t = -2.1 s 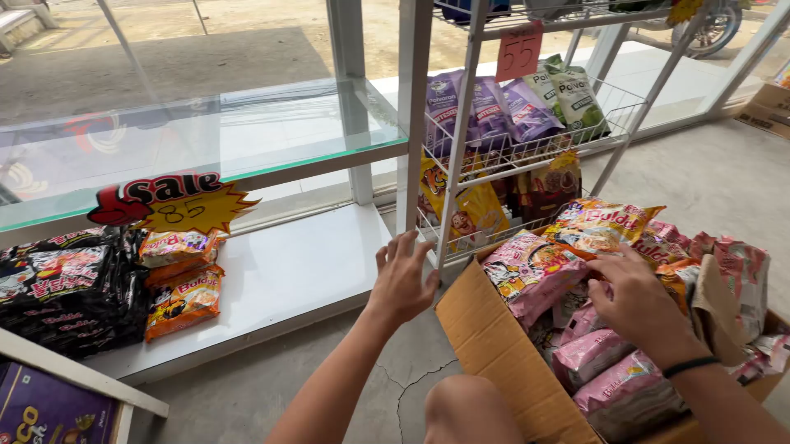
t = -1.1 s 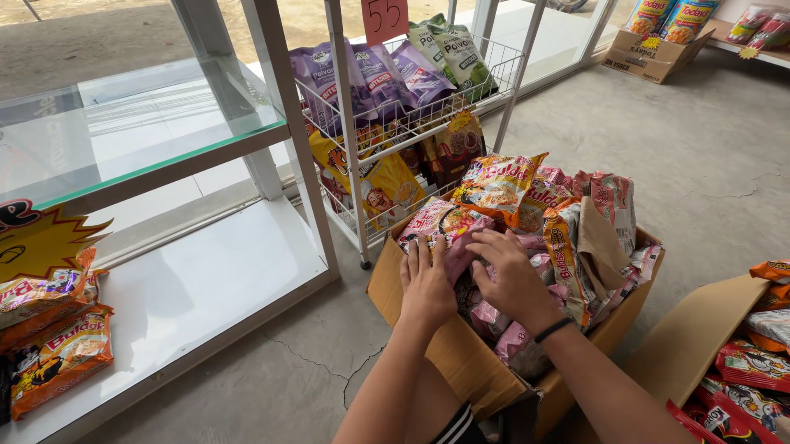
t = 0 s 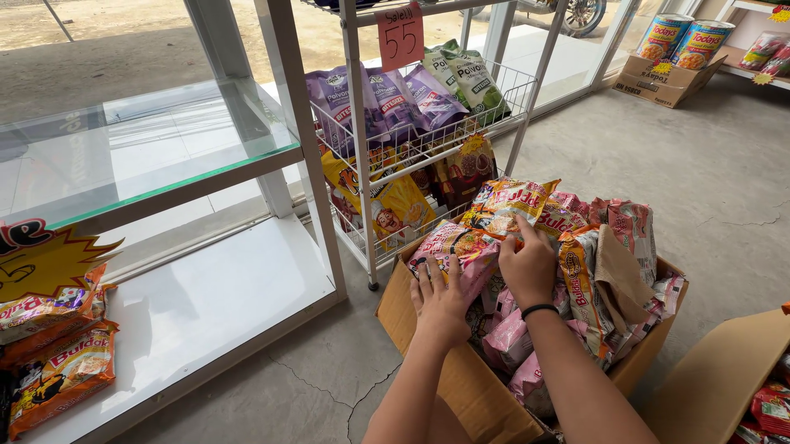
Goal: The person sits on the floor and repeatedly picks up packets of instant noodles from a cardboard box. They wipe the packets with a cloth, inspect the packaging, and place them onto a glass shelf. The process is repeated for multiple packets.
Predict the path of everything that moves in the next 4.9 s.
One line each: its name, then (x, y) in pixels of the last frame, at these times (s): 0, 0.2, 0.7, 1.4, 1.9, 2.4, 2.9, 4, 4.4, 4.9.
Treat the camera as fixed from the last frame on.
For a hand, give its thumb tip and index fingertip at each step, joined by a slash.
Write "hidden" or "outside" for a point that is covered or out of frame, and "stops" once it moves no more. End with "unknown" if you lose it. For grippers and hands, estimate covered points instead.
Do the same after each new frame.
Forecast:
orange Buldak noodle packet: (509, 206) (509, 204) (516, 182) (390, 194) (419, 205) (469, 225) (477, 229) (492, 235) (479, 226) (458, 230)
beige wiping cloth: (621, 274) (621, 274) (621, 274) (621, 274) (621, 274) (621, 274) (622, 267) (633, 275) (614, 262) (587, 254)
left hand: (457, 324)/(450, 256) (458, 324)/(450, 255) (467, 296)/(447, 258) (333, 202)/(363, 187) (380, 213)/(387, 199) (438, 230)/(444, 219) (446, 231)/(450, 218) (462, 234)/(467, 220) (447, 228)/(452, 214) (426, 235)/(431, 217)
right hand: (510, 236)/(520, 215) (514, 233)/(524, 212) (517, 210)/(521, 188) (468, 225)/(438, 199) (643, 202)/(624, 179) (618, 307)/(641, 241) (609, 312)/(613, 254) (633, 300)/(617, 267) (620, 287)/(612, 262) (553, 288)/(603, 230)

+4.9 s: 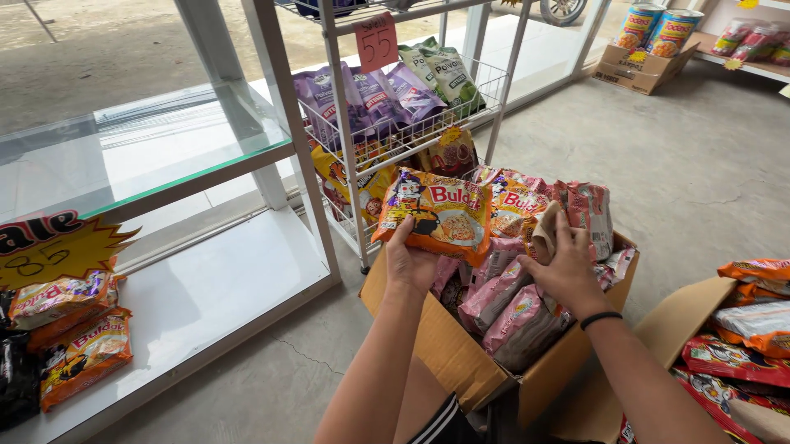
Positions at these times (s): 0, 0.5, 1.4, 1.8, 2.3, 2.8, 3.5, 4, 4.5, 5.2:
orange Buldak noodle packet: (437, 213) (426, 213) (270, 270) (217, 264) (215, 251) (178, 293) (238, 289) (251, 256) (240, 264) (171, 292)
beige wiping cloth: (547, 231) (555, 203) (251, 236) (188, 290) (153, 343) (233, 266) (193, 244) (84, 339) (97, 316) (160, 347)
left hand: (410, 217)/(415, 203) (402, 214)/(411, 203) (220, 263)/(264, 220) (157, 296)/(203, 247) (123, 287)/(178, 241) (52, 331)/(102, 264) (165, 289)/(215, 241) (190, 294)/(227, 251) (181, 284)/(229, 237) (60, 341)/(107, 267)
right hand: (520, 261)/(561, 210) (552, 214)/(567, 187) (262, 248)/(248, 197) (222, 307)/(199, 248) (211, 347)/(160, 304) (285, 267)/(266, 214) (232, 245)/(208, 184) (149, 326)/(88, 287) (172, 306)/(120, 243) (259, 321)/(215, 270)

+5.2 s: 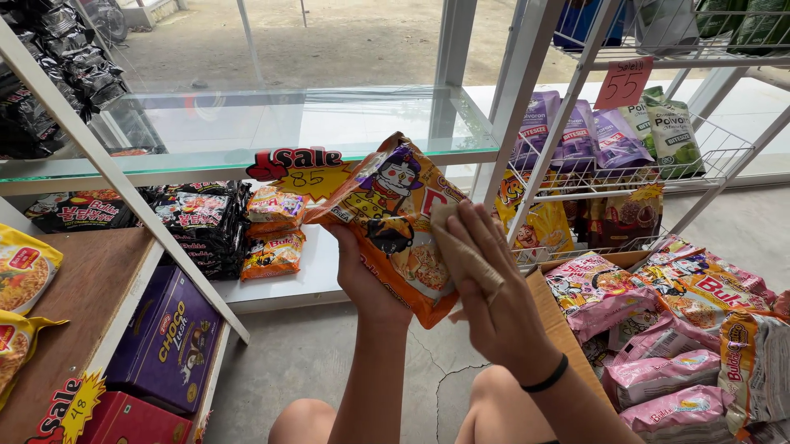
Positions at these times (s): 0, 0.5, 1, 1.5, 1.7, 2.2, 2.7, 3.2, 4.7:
orange Buldak noodle packet: (395, 226) (408, 214) (407, 239) (390, 211) (413, 231) (376, 215) (402, 225) (418, 235) (393, 242)
beige wiping cloth: (463, 250) (422, 236) (415, 201) (424, 215) (429, 173) (453, 218) (502, 219) (475, 246) (466, 346)
left hand: (330, 227)/(364, 191) (365, 240)/(402, 202) (364, 234)/(393, 197) (344, 206)/(377, 175) (382, 212)/(415, 185) (302, 207)/(336, 172) (320, 210)/(360, 180) (372, 218)/(409, 216) (391, 229)/(425, 227)
right hand: (468, 272)/(453, 220) (408, 258)/(410, 184) (414, 218)/(410, 163) (430, 234)/(426, 181) (431, 193)/(435, 148) (462, 233)/(459, 187) (514, 218)/(489, 202) (463, 261)/(467, 202) (492, 328)/(477, 318)

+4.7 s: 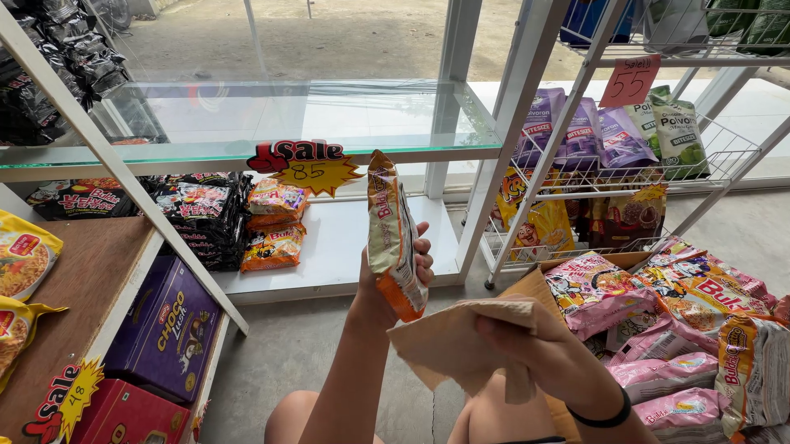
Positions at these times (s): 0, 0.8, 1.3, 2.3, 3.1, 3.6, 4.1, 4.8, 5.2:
orange Buldak noodle packet: (391, 238) (450, 263) (460, 260) (421, 232) (430, 224) (402, 229) (399, 233) (388, 224) (389, 225)
beige wiping cloth: (463, 343) (505, 233) (517, 214) (447, 256) (438, 281) (432, 274) (520, 221) (454, 260) (420, 307)
left hand: (389, 225)/(423, 224) (455, 245)/(482, 254) (415, 253)/(469, 241) (350, 247)/(398, 209) (367, 250)/(406, 227) (333, 244)/(376, 213) (331, 244)/(367, 213) (317, 238)/(358, 199) (316, 243)/(350, 214)
right hand: (489, 325)/(475, 316) (489, 229)/(490, 178) (505, 216)/(517, 175) (449, 279)/(444, 220) (407, 321)/(401, 250) (441, 294)/(427, 242) (535, 230)/(537, 184) (446, 294)/(428, 245) (421, 344)/(390, 297)

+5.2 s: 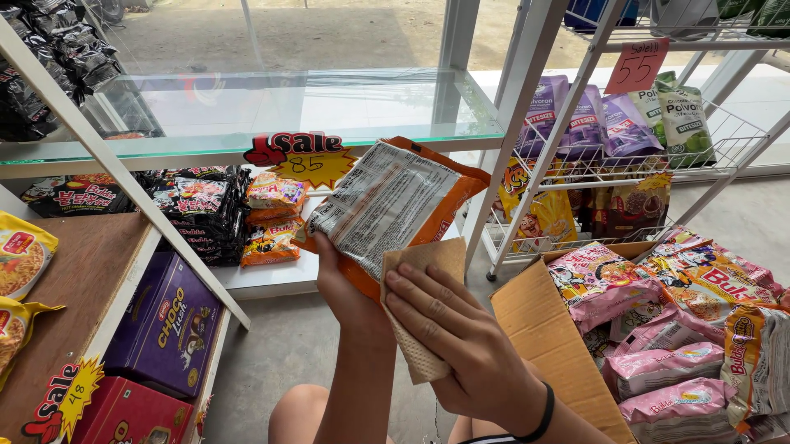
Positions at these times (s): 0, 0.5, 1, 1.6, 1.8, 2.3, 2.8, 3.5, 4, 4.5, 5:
orange Buldak noodle packet: (390, 217) (408, 238) (435, 251) (376, 235) (385, 251) (406, 274) (400, 270) (409, 280) (387, 269) (376, 255) (402, 272)
beige wiping cloth: (423, 302) (525, 234) (429, 246) (474, 345) (555, 260) (456, 223) (453, 241) (467, 226) (469, 249) (497, 247) (424, 293)
left hand: (315, 236)/(350, 206) (347, 236)/(388, 203) (357, 248)/(415, 215) (339, 240)/(357, 216) (338, 262)/(361, 235) (392, 295)/(402, 265) (397, 291)/(396, 263) (406, 306)/(404, 276) (377, 286)/(378, 259) (391, 295)/(360, 239) (432, 312)/(395, 245)
right hand: (425, 340)/(393, 292) (561, 229)/(541, 200) (415, 304)/(376, 251) (482, 360)/(435, 343) (580, 248)/(551, 233) (453, 227)/(439, 184) (435, 240)/(441, 206) (449, 222)/(446, 211) (455, 251)/(452, 236) (491, 245)/(485, 234) (400, 322)/(395, 284)

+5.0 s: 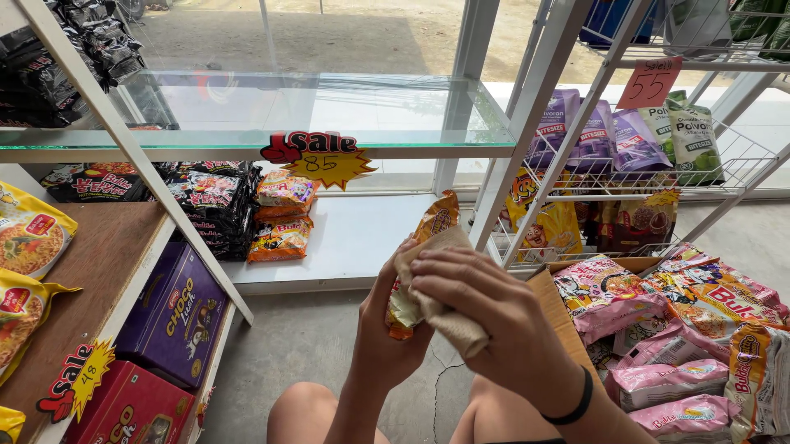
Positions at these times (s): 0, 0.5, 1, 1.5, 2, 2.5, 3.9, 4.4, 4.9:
orange Buldak noodle packet: (417, 271) (421, 281) (440, 292) (419, 283) (489, 284) (609, 291) (375, 273) (301, 221) (287, 217)
beige wiping cloth: (442, 290) (455, 253) (474, 253) (562, 249) (717, 292) (773, 341) hidden hidden hidden
left hand: (445, 311)/(411, 244) (428, 317)/(412, 248) (443, 325)/(430, 259) (392, 302)/(399, 273) (462, 293)/(475, 277) (578, 292)/(589, 280) (355, 305)/(380, 263) (252, 241)/(275, 235) (295, 238)/(287, 229)
right hand: (417, 317)/(415, 280) (440, 271)/(432, 241) (460, 259)/(458, 237) (568, 238)/(558, 235) (720, 291)/(733, 273) (732, 342)/outside (414, 213)/(374, 239) (336, 216)/(333, 207) (298, 231)/(298, 227)

